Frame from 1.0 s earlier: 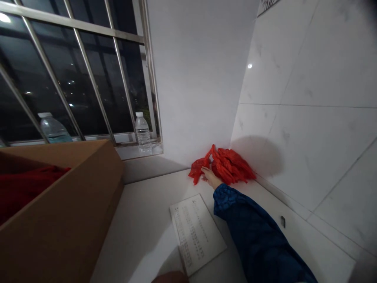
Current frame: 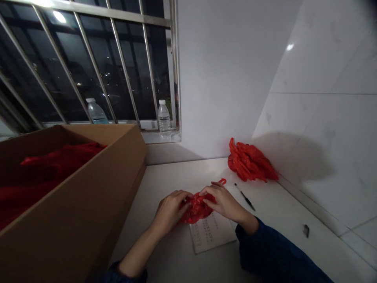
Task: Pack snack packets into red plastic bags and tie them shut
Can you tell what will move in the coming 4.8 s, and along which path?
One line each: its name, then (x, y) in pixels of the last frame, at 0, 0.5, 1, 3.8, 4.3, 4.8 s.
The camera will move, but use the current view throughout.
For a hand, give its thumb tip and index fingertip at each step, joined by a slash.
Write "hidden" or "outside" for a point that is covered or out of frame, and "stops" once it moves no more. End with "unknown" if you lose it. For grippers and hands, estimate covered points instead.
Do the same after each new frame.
red plastic bag: (197, 208) (194, 203) (199, 207) (202, 225) (198, 220) (197, 234)
left hand: (189, 204)/(194, 200) (179, 193)/(180, 196) (189, 205)/(195, 195) (187, 244)/(191, 231) (185, 239)/(186, 220) (193, 217)/(194, 196)
right hand: (203, 200)/(199, 200) (215, 190)/(217, 194) (204, 204)/(208, 197) unknown

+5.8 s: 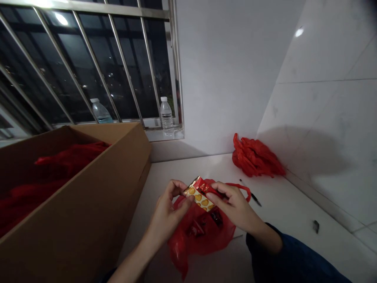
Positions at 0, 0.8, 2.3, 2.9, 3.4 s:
red plastic bag: (201, 228) (201, 215) (214, 236) (208, 236) (201, 241)
red and yellow snack packet: (201, 194) (193, 202) hidden hidden hidden
left hand: (191, 194)/(187, 190) (173, 262)/(184, 272) unknown
right hand: (209, 194)/(204, 194) (241, 189)/(247, 175) (201, 202)/(189, 202) (206, 208)/(206, 193) (216, 209)/(211, 214)

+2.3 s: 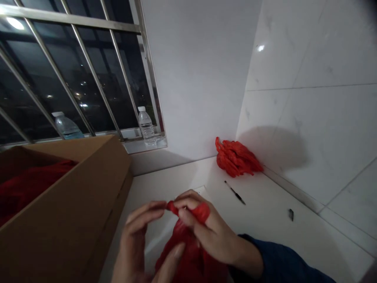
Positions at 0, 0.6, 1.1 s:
red plastic bag: (190, 253) (188, 252) (181, 261)
right hand: (179, 217)/(168, 219) (186, 222)/(187, 205) (198, 220)/(193, 227)

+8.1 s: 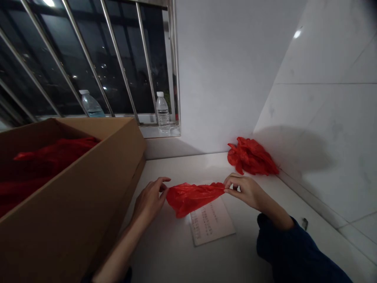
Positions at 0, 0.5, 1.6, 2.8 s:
red plastic bag: (192, 197) (201, 208) (197, 216) (201, 216)
left hand: (166, 189)/(171, 181) (192, 210)/(196, 204) (174, 219)/(175, 231) (185, 236)/(188, 208)
right hand: (225, 190)/(226, 192) (210, 204)/(212, 199) (213, 227)/(208, 203) (225, 220)/(224, 195)

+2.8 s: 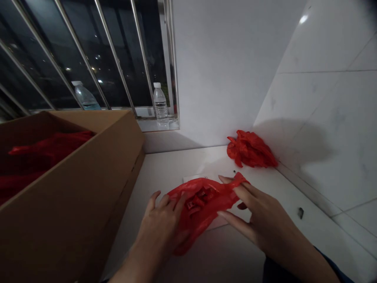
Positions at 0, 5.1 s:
left hand: (184, 226)/(187, 199) (183, 226)/(195, 202)

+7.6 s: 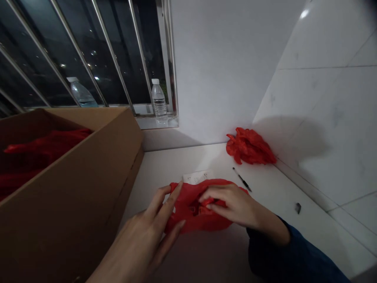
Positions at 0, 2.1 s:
red plastic bag: (199, 207) (196, 226)
left hand: (177, 217)/(184, 188) (133, 174)/(128, 179)
right hand: (210, 203)/(199, 202) (271, 145)/(263, 157)

